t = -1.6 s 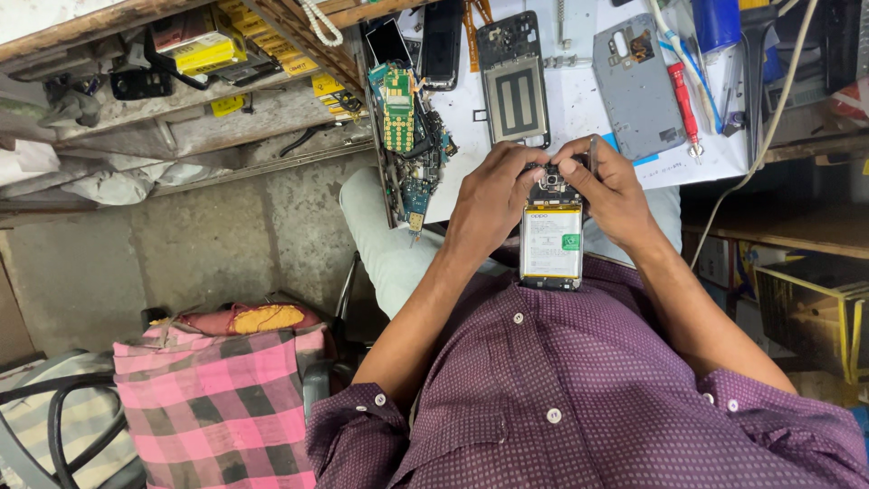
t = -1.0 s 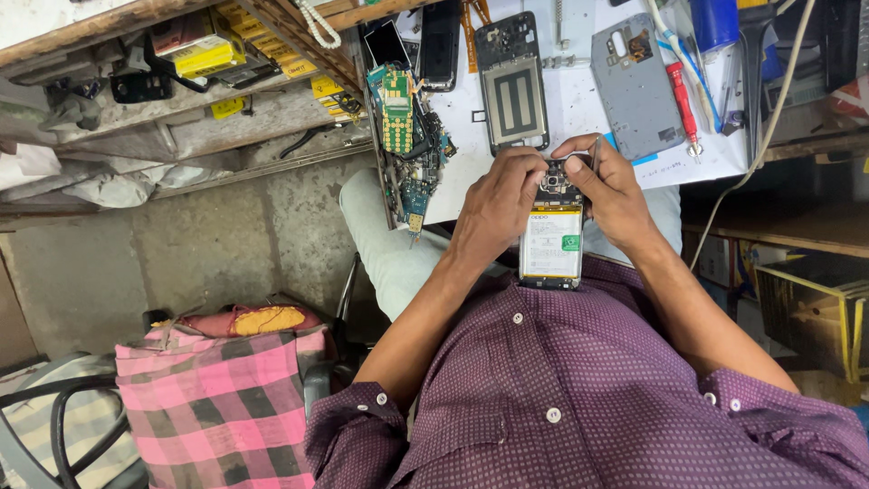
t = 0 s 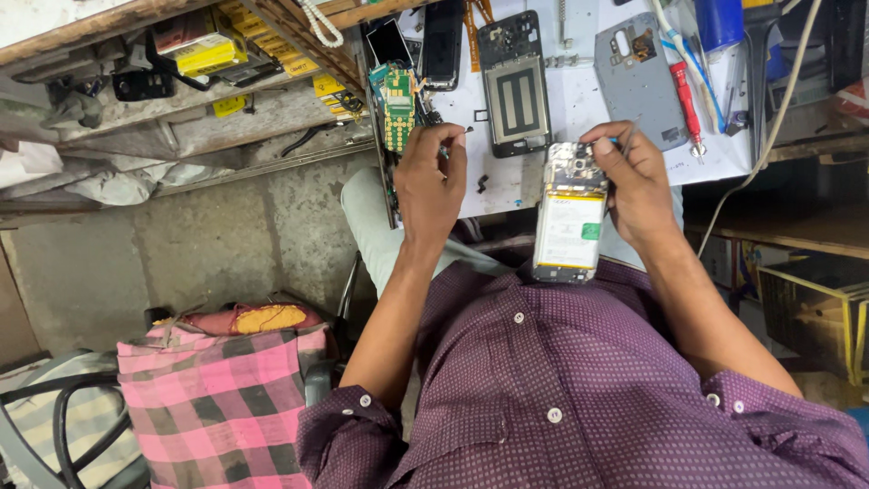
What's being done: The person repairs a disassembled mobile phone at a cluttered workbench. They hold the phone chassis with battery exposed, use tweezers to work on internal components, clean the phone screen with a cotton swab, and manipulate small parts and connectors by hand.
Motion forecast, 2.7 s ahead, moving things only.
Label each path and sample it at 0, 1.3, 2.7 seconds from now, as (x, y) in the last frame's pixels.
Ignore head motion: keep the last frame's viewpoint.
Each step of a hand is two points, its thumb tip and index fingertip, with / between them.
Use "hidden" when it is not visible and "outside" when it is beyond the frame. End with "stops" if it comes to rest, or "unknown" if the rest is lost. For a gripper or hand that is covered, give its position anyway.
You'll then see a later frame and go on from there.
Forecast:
open phone chassis with exposed battery: (572, 213) (586, 208) (468, 204)
metal tweezers: (627, 143) (650, 139) (584, 94)
tiny black phone component: (468, 129) (479, 147) hidden
left hand: (457, 142)/(456, 134) (481, 152)/(475, 140) (474, 203)/(453, 166)
right hand: (600, 143)/(588, 142) (624, 136)/(613, 135) (585, 135)/(575, 94)

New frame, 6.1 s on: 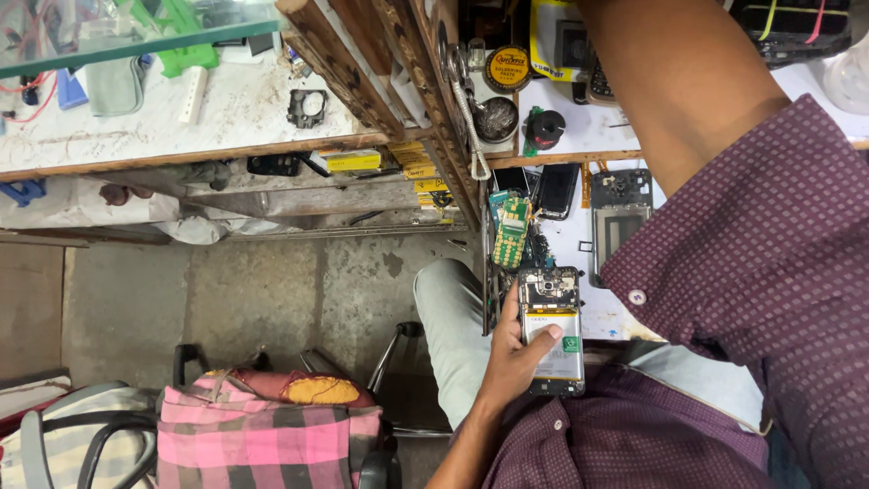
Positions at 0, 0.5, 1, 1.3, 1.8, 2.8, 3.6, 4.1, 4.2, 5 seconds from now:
open phone chassis with exposed battery: (551, 331) (556, 331) (577, 307) (641, 292) (837, 306) (845, 323) (853, 318) (866, 314) outside outside
cotton swab: hidden hidden (594, 8) (838, 203) outside outside outside outside outside outside
left hand: (557, 329)/(532, 274) (562, 328)/(531, 273) (585, 304)/(567, 257) (651, 293)/(634, 239) (854, 311)/(863, 240) (859, 331)/outside (854, 327)/outside (856, 329)/outside (863, 333)/outside (861, 336)/outside

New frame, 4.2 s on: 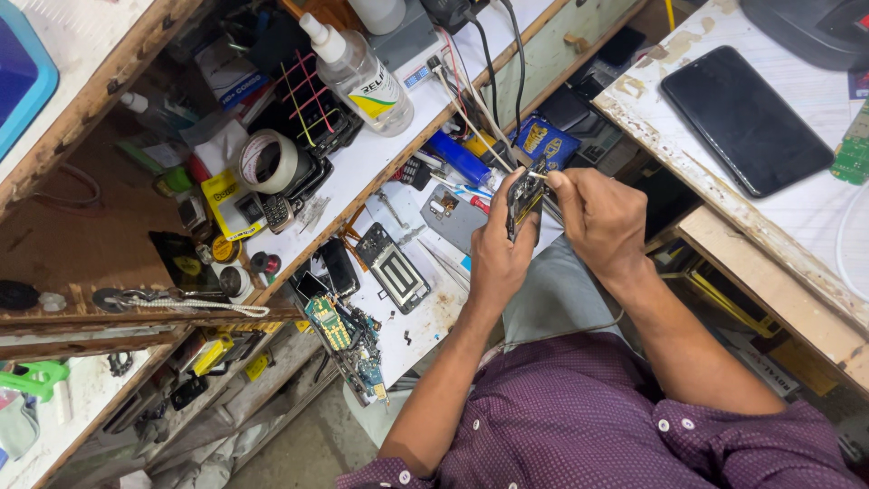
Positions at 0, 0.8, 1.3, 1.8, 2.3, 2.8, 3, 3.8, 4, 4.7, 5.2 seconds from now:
open phone chassis with exposed battery: (524, 206) (523, 210) (511, 214) (583, 142) (677, 103) (668, 97) (674, 97) (668, 99) (665, 101) (660, 118) (652, 133)
cotton swab: (542, 175) (542, 178) (577, 166) (710, 129) outside outside outside outside outside (802, 136) (770, 91)
left hand: (532, 216)/(514, 169) (529, 221)/(514, 173) (520, 213)/(503, 182) (587, 151)/(580, 106) (680, 110)/(680, 59) (677, 95)/(679, 44) (685, 95)/(687, 44) (677, 99)/(682, 51) (676, 99)/(681, 50) (668, 117)/(671, 72) (661, 132)/(664, 77)
right hand: (553, 176)/(560, 183) (548, 180)/(560, 174) (584, 172)/(582, 171) (693, 155)/(673, 147) outside (840, 37)/outside (800, 58)/(847, 38) (778, 79)/(815, 60) (783, 73)/(823, 50) (777, 135)/(803, 119) (780, 90)/(797, 86)

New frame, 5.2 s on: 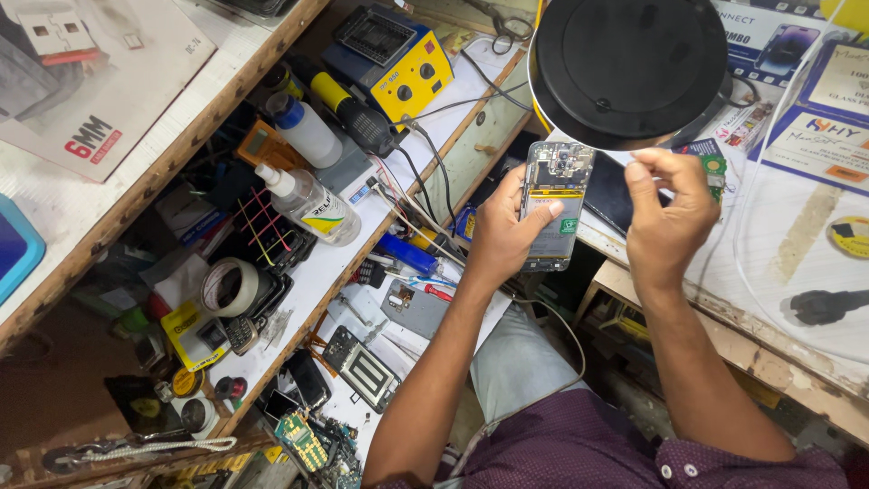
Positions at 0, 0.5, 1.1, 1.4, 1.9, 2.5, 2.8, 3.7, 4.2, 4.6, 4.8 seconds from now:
open phone chassis with exposed battery: (554, 206) (562, 213) (564, 216) (556, 209) (555, 200) (554, 200) (557, 203) (534, 234) (531, 238) (537, 242) (537, 243)
cotton swab: (625, 164) (620, 164) (607, 167) (585, 162) (585, 164) (583, 168) (582, 168) (593, 186) (564, 193) (554, 193) (553, 193)
left hand: (559, 205)/(550, 165) (568, 210)/(556, 172) (570, 214)/(558, 178) (562, 210)/(544, 172) (559, 214)/(539, 173) (555, 220)/(538, 176) (558, 224)/(542, 180) (540, 229)/(527, 191) (537, 235)/(522, 200) (542, 239)/(527, 202) (542, 240)/(528, 203)
right hand: (631, 163)/(641, 159) (617, 164)/(646, 161) (602, 167)/(627, 166) (599, 165)/(608, 173) (596, 169)/(607, 172) (589, 169)/(601, 175) (588, 162)/(602, 177) (596, 181)/(596, 180) (571, 197)/(572, 190) (561, 198)/(563, 191) (561, 198)/(564, 191)

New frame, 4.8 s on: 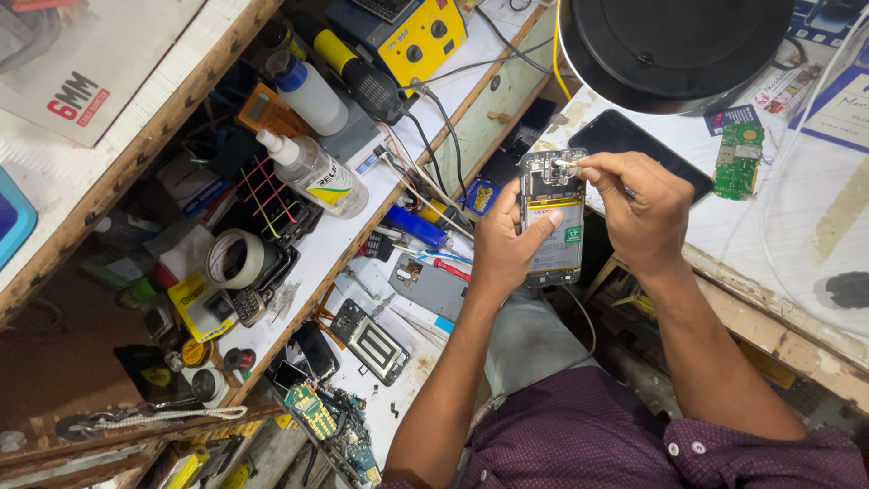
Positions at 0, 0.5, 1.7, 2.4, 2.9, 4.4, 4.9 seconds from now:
open phone chassis with exposed battery: (553, 217) (551, 219) (545, 221) (545, 221) (545, 222) (533, 226) (535, 230)
cotton swab: (573, 164) (571, 164) (566, 181) (562, 180) (560, 184) (576, 178) (550, 166)
left hand: (559, 214)/(545, 175) (558, 218)/(544, 176) (550, 219)/(535, 180) (550, 220)/(535, 182) (550, 220)/(535, 182) (538, 221)/(517, 194) (544, 224)/(515, 185)
right hand: (582, 170)/(585, 162) (584, 163)/(587, 157) (579, 175)/(582, 170) (576, 176)/(578, 171) (574, 180)/(576, 176) (570, 175)/(579, 167) (557, 175)/(563, 168)

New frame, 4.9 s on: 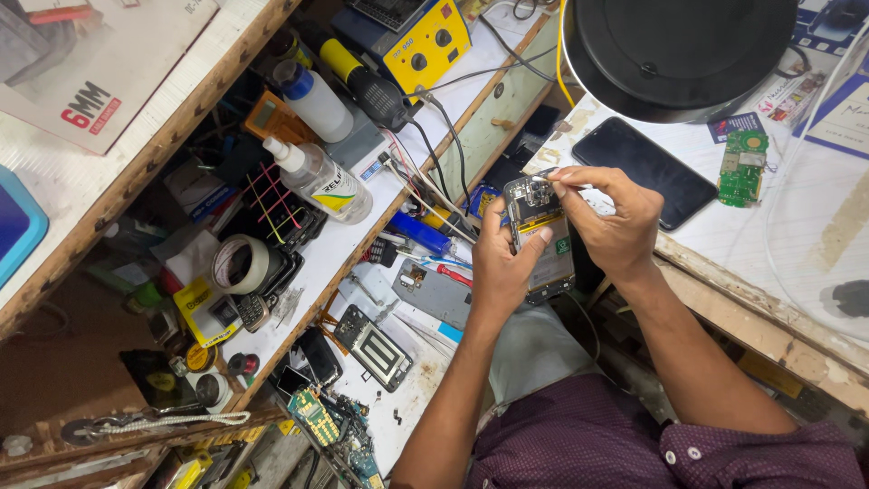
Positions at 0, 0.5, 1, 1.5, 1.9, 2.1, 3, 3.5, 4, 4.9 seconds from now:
open phone chassis with exposed battery: (539, 236) (528, 226) (525, 226) (507, 278) (459, 321) (449, 326) (447, 324) (446, 326) (440, 320) (483, 256)
cotton swab: (554, 173) (564, 196) (537, 193) (500, 185) (340, 125) (300, 112) hidden hidden hidden (493, 216)
left hand: (548, 231)/(519, 191) (537, 231)/(507, 195) (532, 240)/(504, 202) (509, 272)/(477, 240) (457, 313)/(425, 288) (447, 318)/(418, 293) (445, 317)/(416, 294) (444, 318)/(414, 295) (439, 316)/(412, 292) (485, 251)/(460, 225)
right hand: (560, 181)/(566, 175) (553, 185)/(562, 183) (540, 191)/(557, 197) (490, 186)/(499, 183) (327, 124)/(337, 119) (296, 120)/(294, 114) (279, 120)/(278, 117) unknown

